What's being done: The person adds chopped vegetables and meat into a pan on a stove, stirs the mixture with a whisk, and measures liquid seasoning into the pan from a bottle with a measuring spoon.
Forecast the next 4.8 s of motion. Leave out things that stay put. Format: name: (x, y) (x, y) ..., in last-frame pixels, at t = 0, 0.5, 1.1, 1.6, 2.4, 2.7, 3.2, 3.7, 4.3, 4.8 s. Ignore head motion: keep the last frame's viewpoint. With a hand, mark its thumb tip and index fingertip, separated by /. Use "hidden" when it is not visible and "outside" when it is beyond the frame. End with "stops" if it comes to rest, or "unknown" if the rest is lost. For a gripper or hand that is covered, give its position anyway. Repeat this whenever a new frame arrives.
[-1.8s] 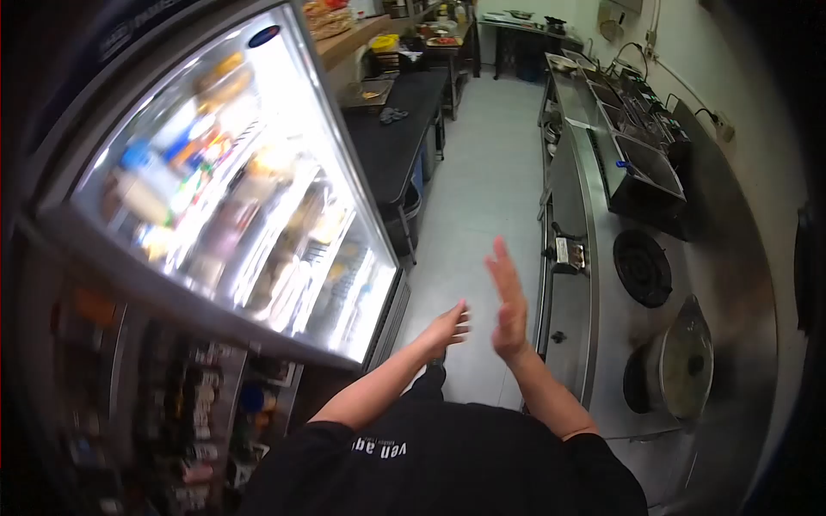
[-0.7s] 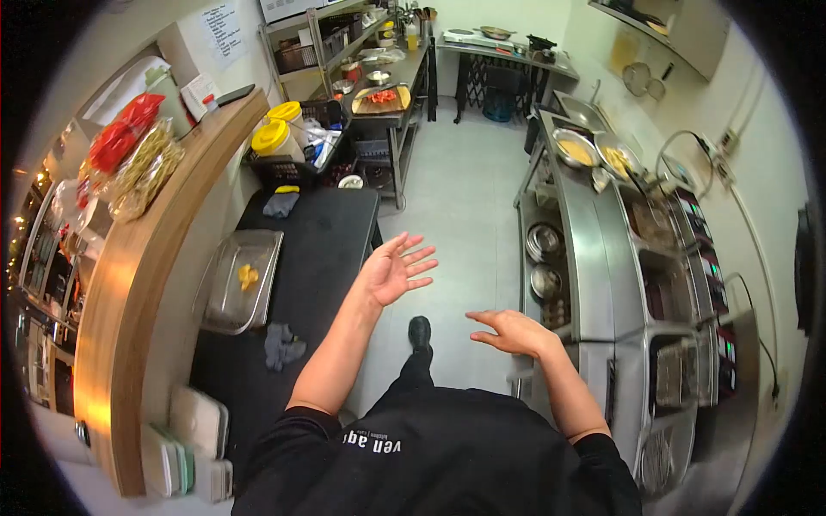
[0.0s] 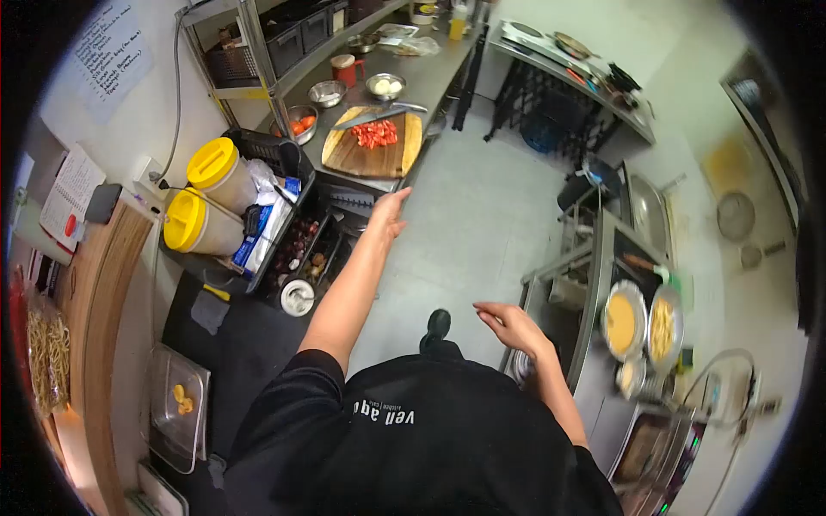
wooden cutting board: (372, 142) (373, 141) (377, 129) (437, 135) (528, 42) (544, 22) (555, 19) (563, 16) (544, 12) (507, 27)
chef's knife with dark handle: (372, 116) (372, 116) (365, 118) (398, 138) (526, 39) (543, 37) (551, 36) (562, 45) (524, 32) (463, 74)
chopped tomatoes: (374, 133) (374, 133) (375, 134) (427, 148) (522, 53) (543, 31) (553, 28) (559, 39) hidden hidden
left hand: (411, 189)/(397, 195) (363, 160)/(321, 180) (366, 167)/(341, 177) (450, 179)/(440, 183) (518, 64)/(515, 68) (538, 38)/(538, 41) (549, 34)/(548, 37) (551, 31)/(549, 34) (538, 37)/(533, 39) (512, 67)/(497, 70)
right hand: (482, 316)/(479, 305) (422, 118)/(410, 116) (393, 112)/(380, 109) (428, 129)/(414, 124) (548, 46)/(543, 40) (560, 42)/(558, 37) (562, 42)/(561, 39) (567, 46)/(567, 47) (548, 31)/(544, 26) (510, 56)/(501, 48)

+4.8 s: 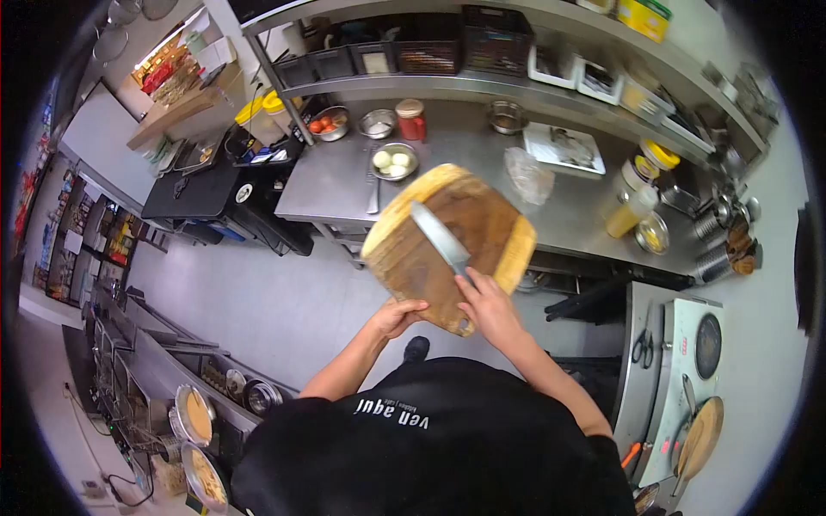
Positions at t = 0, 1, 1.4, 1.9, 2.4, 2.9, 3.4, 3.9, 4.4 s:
wooden cutting board: (448, 248) (327, 197) (493, 268) (493, 268) hidden hidden hidden hidden hidden
chef's knife with dark handle: (443, 241) (330, 198) (330, 198) hidden hidden hidden hidden hidden hidden
metal whisk: (687, 466) (687, 466) (694, 452) (701, 466) (711, 443) (706, 456) (709, 463) (710, 448) (717, 460)
left hand: (426, 307)/(433, 286) (327, 225)/(337, 236) (597, 313)/(598, 287) (687, 405)/(702, 392) (688, 402)/(698, 395) stops
right hand: (465, 302)/(464, 274) (623, 384)/(626, 385) (686, 471)/(689, 478) (689, 476)/(686, 482) (698, 456)/(696, 461) (692, 469)/(688, 476) (691, 470)/(688, 476) (691, 460)/(688, 466) (693, 468)/(689, 472)

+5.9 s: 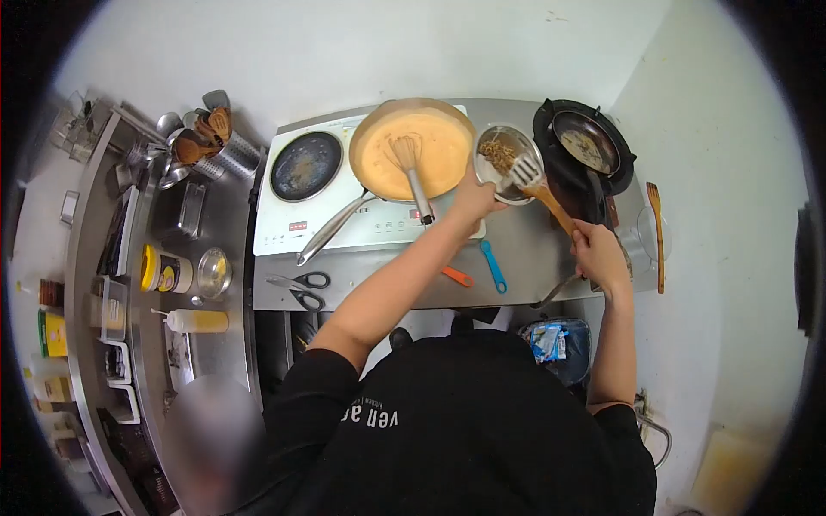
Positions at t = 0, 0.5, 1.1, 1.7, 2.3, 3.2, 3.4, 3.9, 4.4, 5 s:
small steel bowl: (507, 164) (441, 166) (332, 136) (311, 161) (408, 139) (443, 120) (425, 116) (416, 113) (375, 113) (526, 228)
slotted wooden spatula: (547, 197) (466, 197) (444, 169) (444, 167) (421, 137) (462, 132) (460, 131) (446, 155) (460, 172) (543, 249)
left hand: (495, 188)/(483, 156) (436, 185)/(431, 155) (335, 156)/(321, 132) (314, 184)/(297, 162) (391, 148)/(394, 115) (411, 126)/(436, 97) (399, 119)/(411, 89) (388, 121)/(402, 90) (352, 132)/(346, 94) (518, 246)/(515, 227)
right hand: (577, 231)/(572, 233) (513, 219)/(500, 214) (495, 198)/(491, 181) (506, 206)/(498, 187) (483, 163)/(469, 146) (489, 156)/(490, 155) (494, 163)/(497, 163) (482, 171)/(483, 163) (504, 209)/(498, 192) (571, 271)/(573, 261)

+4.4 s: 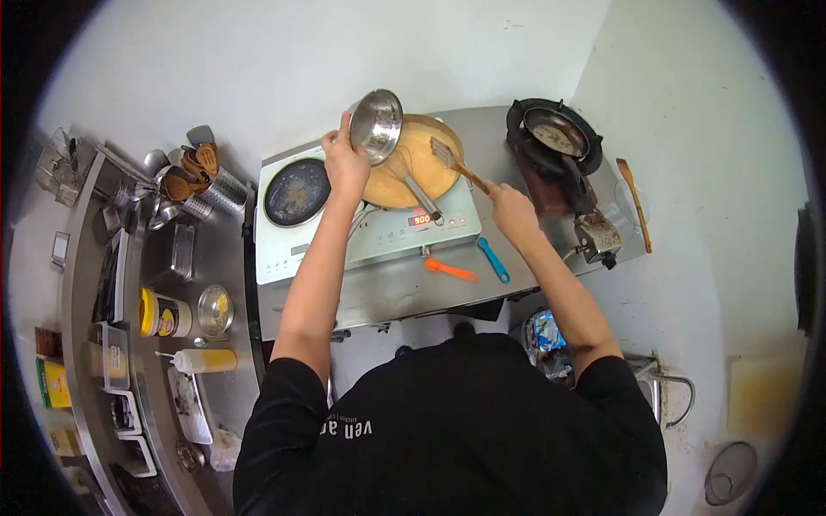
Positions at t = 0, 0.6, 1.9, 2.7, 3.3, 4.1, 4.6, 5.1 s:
metal whisk: (413, 184) (413, 184) (413, 184) (413, 184) (413, 184) (403, 169) (398, 177) (425, 162)
small steel bowl: (376, 125) (522, 211) (493, 188) stops
slotted wooden spatula: (461, 168) (545, 220) (431, 157) (454, 161) (524, 194) (510, 197) stops
left hand: (354, 146)/(346, 110) (515, 232)/(509, 216) (382, 288)/(383, 282) (372, 247)/(361, 234) (349, 252)/(326, 257) (350, 242)/(331, 255) stops
right hand: (499, 198)/(491, 185) (568, 243)/(567, 235) (469, 158)/(471, 157) (496, 196)/(487, 179) (542, 218)/(545, 207) (420, 198)/(425, 184) (435, 188)/(442, 185) (450, 175)/(457, 172)

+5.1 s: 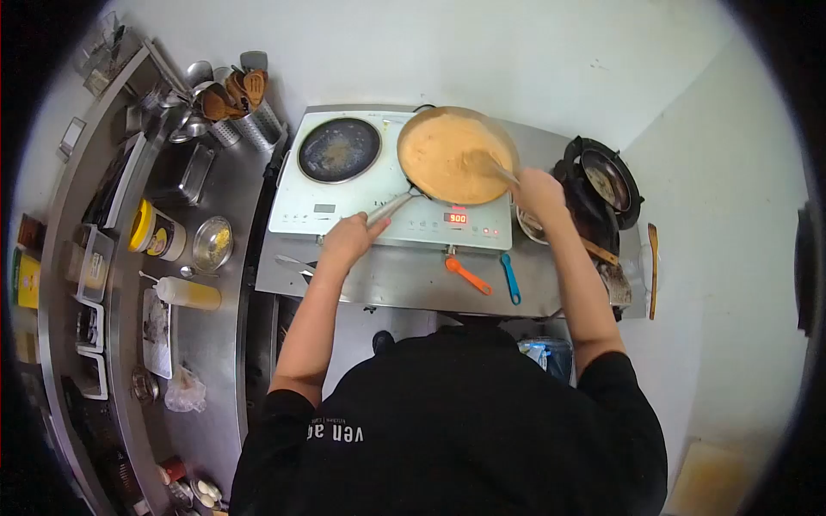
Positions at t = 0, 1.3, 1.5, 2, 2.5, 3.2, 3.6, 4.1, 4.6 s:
metal whisk: (492, 168) (488, 182) (465, 163) (496, 176) (465, 163) (453, 157) (471, 174) (497, 165) (460, 182)
right hand: (506, 188)/(512, 187) (515, 197)/(514, 191) (489, 182)/(490, 180) (514, 188)/(515, 184) (491, 186)/(491, 180) (478, 173)/(486, 173) (497, 196)/(499, 187) (524, 187)/(524, 174) (493, 196)/(489, 204)

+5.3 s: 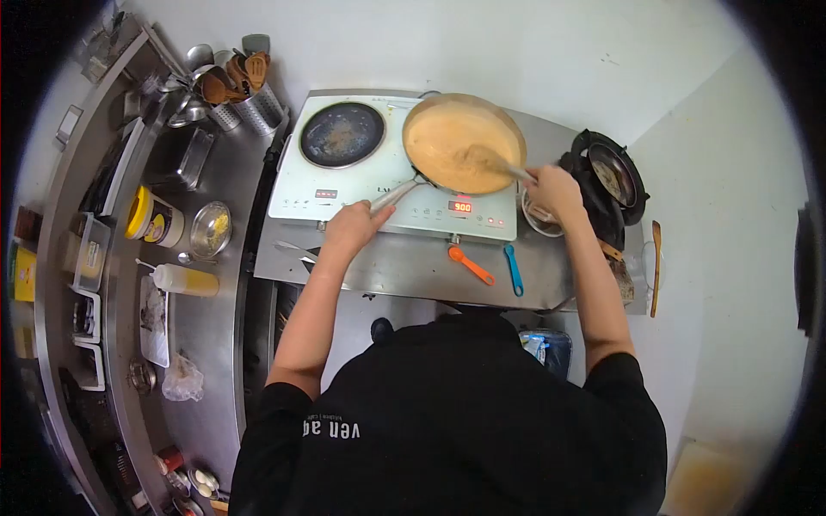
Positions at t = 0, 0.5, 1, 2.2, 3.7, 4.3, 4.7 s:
metal whisk: (498, 164) (472, 154) (505, 154) (510, 151) (472, 154) (501, 153) (478, 154)
right hand: (518, 186)/(519, 173) (503, 172)/(505, 166) (521, 175)/(524, 169) (532, 172)/(529, 160) (500, 174)/(503, 169) (539, 186)/(536, 169) (503, 177)/(510, 174)

